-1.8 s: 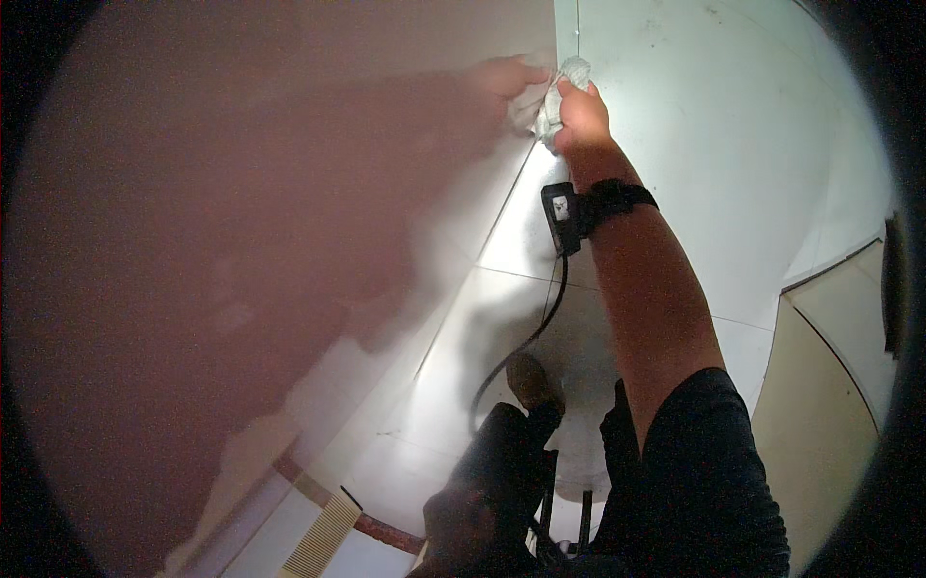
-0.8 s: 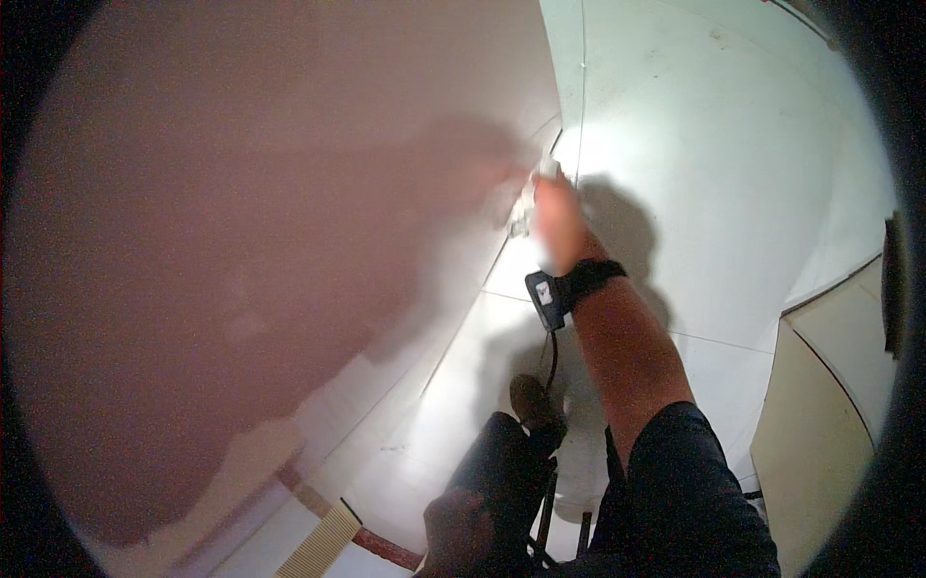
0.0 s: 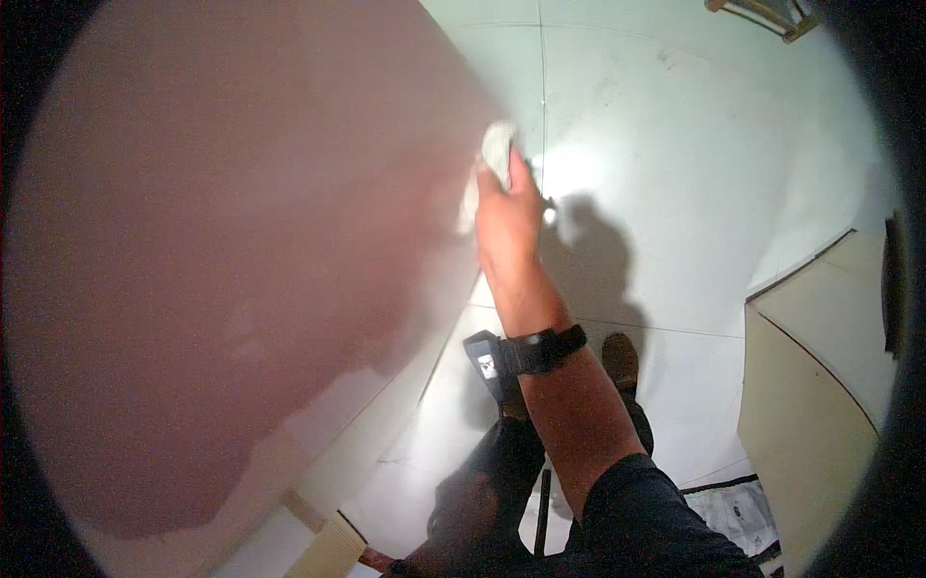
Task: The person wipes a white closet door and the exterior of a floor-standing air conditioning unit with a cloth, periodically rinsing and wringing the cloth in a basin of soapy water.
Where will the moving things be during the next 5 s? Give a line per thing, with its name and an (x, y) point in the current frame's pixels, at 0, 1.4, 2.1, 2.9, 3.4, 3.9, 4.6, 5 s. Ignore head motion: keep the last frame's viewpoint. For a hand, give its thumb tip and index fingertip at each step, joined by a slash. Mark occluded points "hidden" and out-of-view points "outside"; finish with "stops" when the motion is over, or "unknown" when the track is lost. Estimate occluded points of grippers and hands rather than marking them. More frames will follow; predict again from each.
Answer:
left hand: (485, 493)/(480, 487) (593, 550)/(573, 512) unknown

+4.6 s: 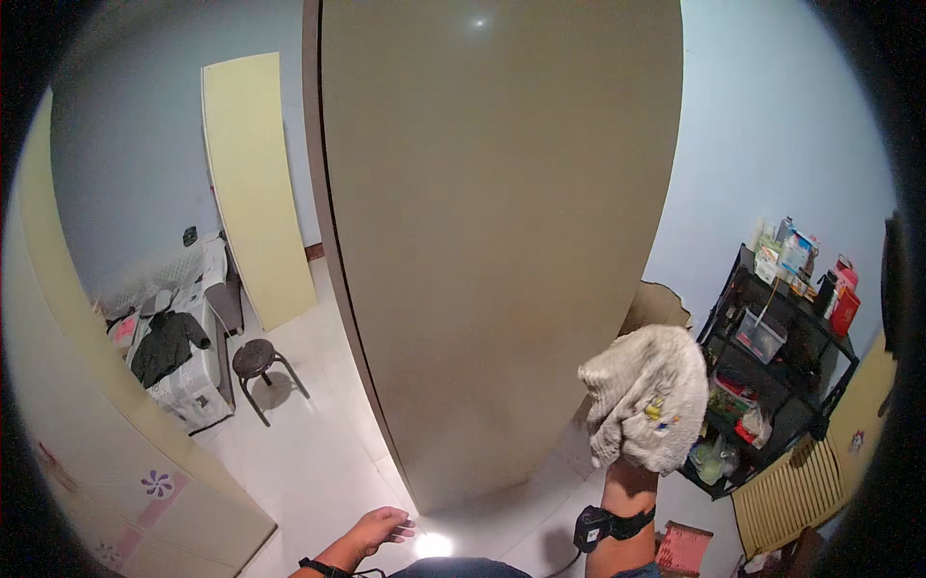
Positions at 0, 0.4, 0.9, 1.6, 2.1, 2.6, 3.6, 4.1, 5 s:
off-white cleaning cloth: (647, 396) (598, 358) (572, 248) (584, 333) (679, 133) (582, 329) (535, 247) (470, 301) (633, 128)
left hand: (403, 515)/(408, 519) (379, 517)/(384, 519) (368, 517)/(371, 516) (388, 513)/(391, 512) (398, 504)/(401, 505) (403, 507)/(406, 509) (393, 518)/(396, 519) (330, 364)/(322, 334) (349, 357)/(335, 328)
right hand: (656, 452)/(648, 424) (587, 386)/(622, 342) (528, 272)/(548, 236) (565, 337)/(583, 318) (642, 147)/(658, 124) (556, 340)/(564, 318) (529, 262)/(527, 225) (480, 318)/(461, 282) (604, 142)/(627, 115)

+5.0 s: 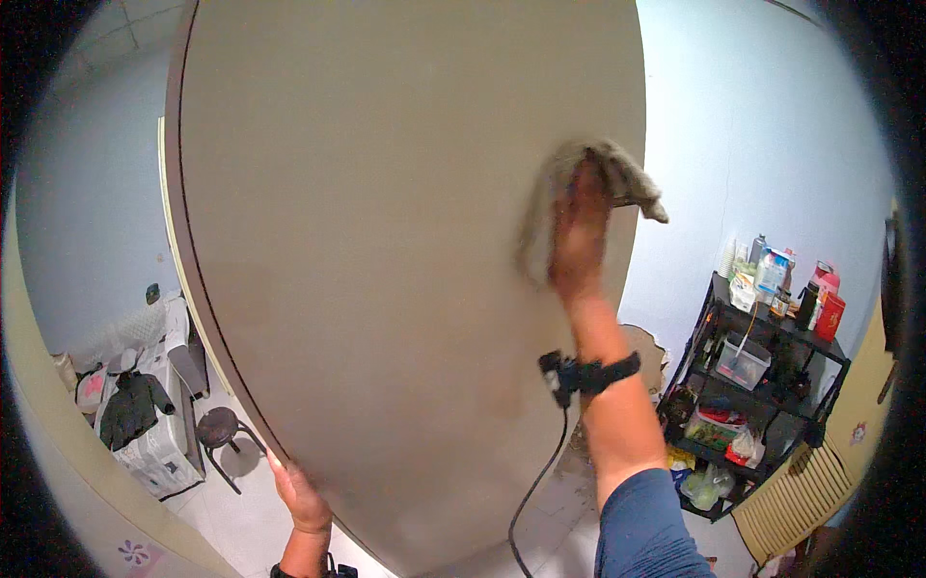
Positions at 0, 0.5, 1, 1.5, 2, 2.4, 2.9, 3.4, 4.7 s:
off-white cleaning cloth: (586, 181) (384, 273) (639, 151) (637, 151) (594, 56) (359, 346) outside (321, 244) (349, 438)
left hand: (286, 463)/(274, 427) (284, 461)/(279, 429) (275, 462)/(273, 428) (273, 460)/(274, 430) (276, 467)/(278, 438) (282, 464)/(282, 433) (297, 466)/(286, 436) (297, 464)/(286, 434) (300, 462)/(300, 431)
right hand: (552, 202)/(578, 165) (383, 302)/(364, 243) (645, 141)/(640, 129) (618, 141)/(631, 127) (564, 53)/(573, 20) (373, 370)/(352, 321) (396, 26)/outside (314, 275)/(272, 231) (357, 457)/(324, 418)

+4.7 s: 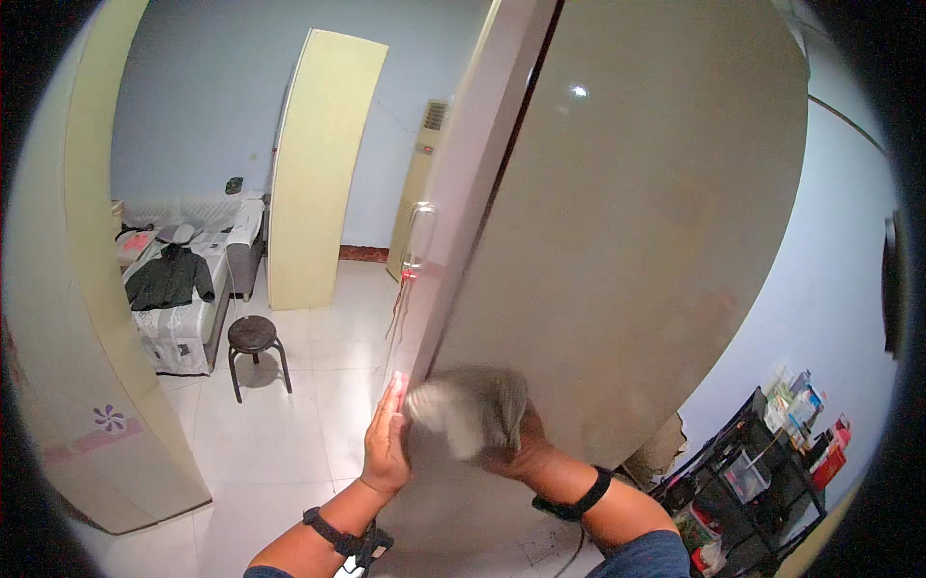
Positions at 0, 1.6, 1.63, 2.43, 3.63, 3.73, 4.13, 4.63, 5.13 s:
off-white cleaning cloth: (469, 409) (714, 320) (697, 343) (671, 346) (645, 325) (720, 280) (714, 342) (634, 254) (782, 188)
left hand: (397, 415)/(400, 383) (371, 412)/(377, 382) (369, 412)/(375, 381) (356, 410)/(366, 384) (340, 408)/(356, 386) (338, 407)/(354, 388) (339, 405)/(354, 385) (356, 409)/(364, 381) (365, 414)/(374, 387)
right hand: (463, 428)/(456, 382) (689, 322)/(709, 301) (677, 347)/(696, 331) (633, 364)/(656, 344) (619, 343)/(633, 312) (695, 290)/(713, 264) (706, 338)/(723, 324) (597, 287)/(610, 244) (771, 165)/(779, 155)

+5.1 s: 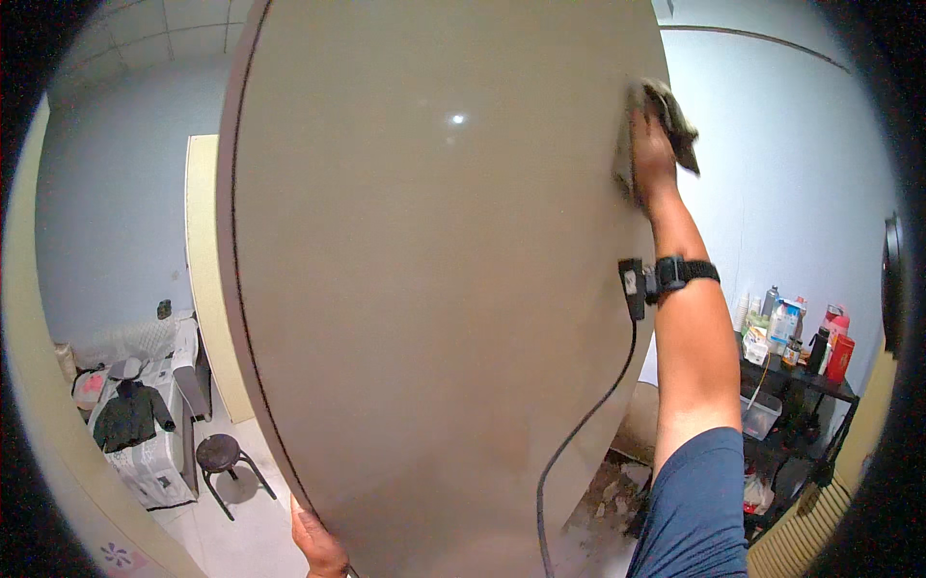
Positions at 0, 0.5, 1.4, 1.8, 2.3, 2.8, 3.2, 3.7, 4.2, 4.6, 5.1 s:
off-white cleaning cloth: (655, 127) (500, 305) (614, 52) (603, 291) (384, 32) (658, 79) (652, 229) (690, 292) (618, 260) (626, 258) (643, 151)
left hand: (295, 510)/(301, 483) (310, 508)/(303, 478) (317, 515)/(310, 482) (316, 509)/(311, 478) (306, 513)/(314, 495) (290, 521)/(291, 508) (290, 513)/(299, 495) (280, 511)/(284, 492) (287, 511)/(293, 489) (284, 510)/(294, 492) (302, 518)/(290, 487)
right hand: (631, 109)/(641, 93) (464, 335)/(467, 287) (589, 43)/(596, 28) (578, 292)/(597, 257) (349, 89)/(338, 58) (629, 62)/(639, 54) (672, 198)/(670, 193) (704, 242)/(692, 232) (647, 229)/(653, 207) (569, 292)/(597, 241) (636, 163)/(650, 130)

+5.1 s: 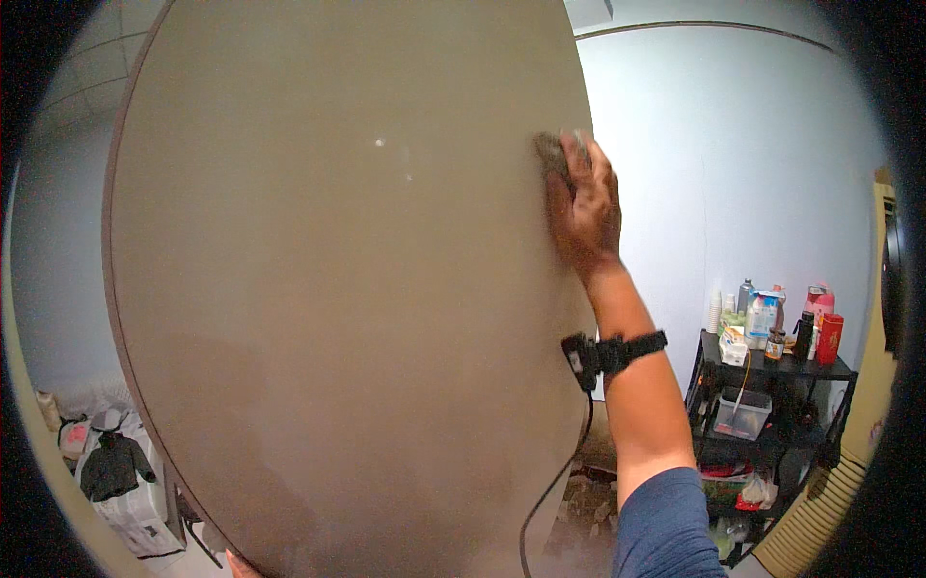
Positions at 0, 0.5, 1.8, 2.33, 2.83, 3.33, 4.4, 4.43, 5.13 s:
off-white cleaning cloth: (561, 159) (568, 53) outside (560, 25) (596, 197) (570, 442) (573, 258) (580, 245) (503, 409)
left hand: (249, 566)/(238, 536) (258, 571)/(240, 556) (257, 567)/(264, 549) (252, 570)/(262, 556) (250, 566)/(252, 548) (238, 557)/(252, 535) (237, 560)/(248, 538) (240, 560)/(249, 537) (225, 564)/(240, 543)
right hand: (555, 174)/(566, 132) (565, 59)/(579, 39) (220, 8)/outside (561, 33)/(562, 10) (596, 207)/(605, 175) (565, 451)/(583, 425) (553, 301)/(554, 264) (579, 253)/(586, 215) (510, 431)/(494, 405)

